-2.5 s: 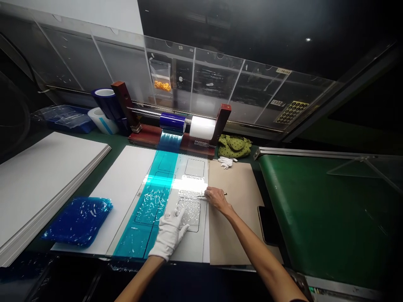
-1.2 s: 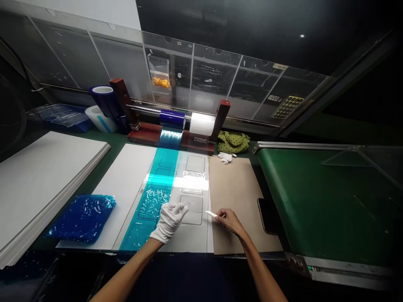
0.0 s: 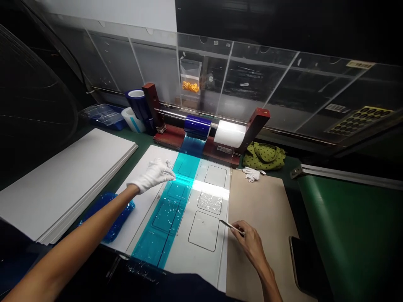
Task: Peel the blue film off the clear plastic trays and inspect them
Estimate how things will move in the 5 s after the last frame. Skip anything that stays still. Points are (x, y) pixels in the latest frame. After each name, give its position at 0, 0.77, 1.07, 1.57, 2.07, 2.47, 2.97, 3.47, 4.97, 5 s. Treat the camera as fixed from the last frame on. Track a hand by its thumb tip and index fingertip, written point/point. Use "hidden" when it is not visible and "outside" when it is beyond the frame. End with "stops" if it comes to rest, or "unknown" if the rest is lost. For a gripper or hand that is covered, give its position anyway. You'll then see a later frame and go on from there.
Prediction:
slim metal utility knife: (232, 227) (229, 223) (218, 218) (169, 231) (155, 233) (166, 237) (189, 247) (176, 244) (171, 199) (171, 199)
clear plastic tray with film: (176, 176) (180, 184) stops
blue film-covered tray: (151, 247) (151, 247) (151, 247) (151, 247) (151, 247) (146, 252) (147, 253) (102, 223) (106, 216) (106, 216)
right hand: (234, 228)/(232, 231) (230, 223)/(228, 225) (220, 220)/(215, 214) (170, 234)/(159, 227) (152, 232)/(147, 227) (164, 237)/(157, 232) (192, 248)/(183, 243) (179, 248)/(173, 237) (169, 196)/(164, 196) (170, 197)/(165, 196)

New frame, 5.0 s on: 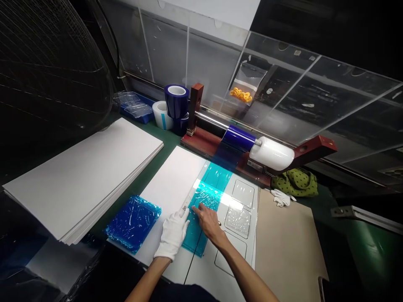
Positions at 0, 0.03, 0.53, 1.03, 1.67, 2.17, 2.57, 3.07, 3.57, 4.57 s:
slim metal utility knife: (200, 214) (200, 214) (222, 227) (218, 240) (211, 256) (208, 285) (208, 291) (234, 259) (260, 250) (277, 263)
clear plastic tray with clear film: (238, 219) (238, 219) (238, 219) (238, 219) (238, 219) (238, 219) (238, 219) (238, 219) (239, 220) (236, 254)
blue film-covered tray: (196, 233) (196, 233) (196, 233) (196, 233) (195, 231) (162, 227) (133, 223) (138, 228) stops
left hand: (187, 220)/(188, 209) (187, 220)/(188, 209) (188, 221)/(188, 210) (196, 255)/(188, 221) (191, 250)/(177, 221) unknown
right hand: (200, 211)/(192, 208) (200, 212)/(193, 208) (222, 226)/(214, 223) (223, 248)/(217, 239) (203, 242)/(205, 242) (191, 280)/(195, 259) (193, 280)/(198, 263) (236, 267)/(231, 253) (267, 256)/(262, 255) (290, 276)/(286, 266)

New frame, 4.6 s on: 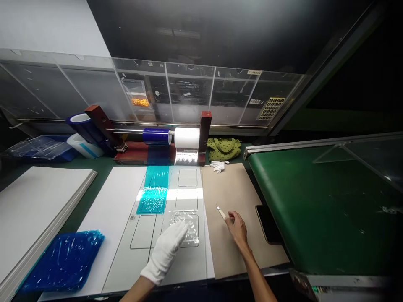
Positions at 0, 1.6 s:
right hand: (228, 218)/(227, 214) (401, 205)/(401, 206)

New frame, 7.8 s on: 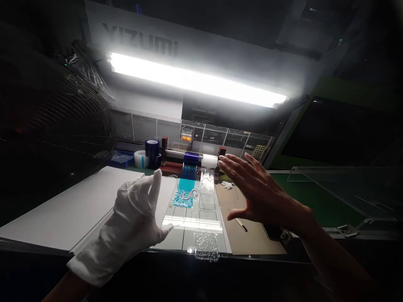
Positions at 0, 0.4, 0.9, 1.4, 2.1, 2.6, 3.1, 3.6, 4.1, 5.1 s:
slim metal utility knife: (241, 225) (241, 225) (241, 225) (241, 225) (241, 225) (241, 225) (241, 225) (228, 210) (210, 261) (217, 293)
bare clear plastic tray: (165, 198) (158, 215) (164, 224) (180, 227) (196, 218) (193, 221) (189, 231) (200, 231) (198, 280) (184, 293)
bare clear plastic tray: (213, 195) (205, 206) (204, 215) (215, 219) (231, 214) (230, 201) (227, 199) stops
small curly clear plastic sprue: (185, 200) (180, 206) (180, 209) (199, 215) (216, 202) (223, 194) (222, 189) (222, 189) hidden hidden
left hand: (173, 220)/(155, 172) (161, 236)/(144, 182) (174, 247)/(166, 194) (183, 247)/(186, 202) (201, 230)/(199, 193) (207, 220)/(192, 208) (196, 224)/(196, 218) (215, 234)/(200, 203) (204, 301)/(197, 226) outside/(179, 235)
right hand: (225, 220)/(219, 165) (213, 230)/(204, 174) (213, 243)/(206, 183) (224, 245)/(214, 192) (240, 229)/(229, 188) (229, 205)/(233, 188) (229, 203)/(231, 202) (228, 203)/(226, 211) outside/(205, 263) outside

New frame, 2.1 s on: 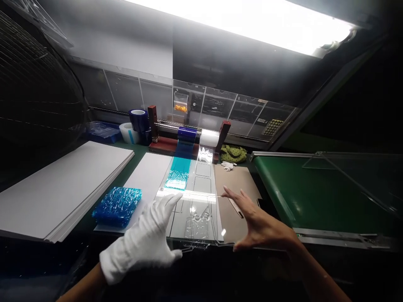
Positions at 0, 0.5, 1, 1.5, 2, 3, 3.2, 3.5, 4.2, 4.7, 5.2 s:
slim metal utility knife: (236, 208) (236, 208) (236, 208) (223, 205) (187, 288) outside (217, 233) (243, 229) (241, 226) stops
bare clear plastic tray: (179, 220) (181, 212) (178, 220) (186, 230) outside outside (141, 284) (143, 289) (178, 257) (201, 204) (200, 204)
bare clear plastic tray: (225, 220) (228, 185) (226, 181) stops
small curly clear plastic sprue: (201, 216) (220, 180) (220, 174) (220, 174) hidden hidden hidden hidden hidden hidden hidden
left hand: (178, 246)/(182, 193) (194, 220)/(179, 199) (180, 222)/(185, 208) (199, 249)/(185, 200) outside/(166, 257) outside/(121, 294) outside/(123, 249) (118, 271)/(164, 260) (162, 230)/(197, 234) (163, 239)/(183, 242) (161, 235)/(183, 235)
right hand: (234, 252)/(227, 189) (227, 191)/(234, 173) (227, 188)/(230, 186) (223, 200)/(220, 208) outside outside (212, 245)/(211, 239) (237, 225)/(231, 219) (175, 281)/(180, 221) (203, 215)/(202, 190) (198, 213)/(198, 191)

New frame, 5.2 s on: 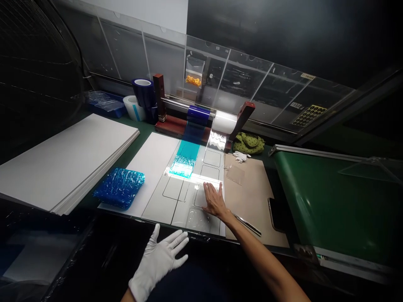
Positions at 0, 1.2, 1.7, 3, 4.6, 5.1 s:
bare clear plastic tray: (236, 174) (239, 169) (194, 236) (163, 291) hidden hidden
small curly clear plastic sprue: hidden (233, 167) (206, 236) (169, 291) hidden hidden
left hand: (160, 227)/(184, 231) (176, 221)/(193, 216) (201, 256)/(177, 212) outside/(146, 284) unknown
right hand: (202, 206)/(204, 183) (235, 164)/(230, 168) (216, 223)/(207, 229) (172, 286)/(165, 294) (303, 278)/(301, 275) (240, 214)/(243, 211)

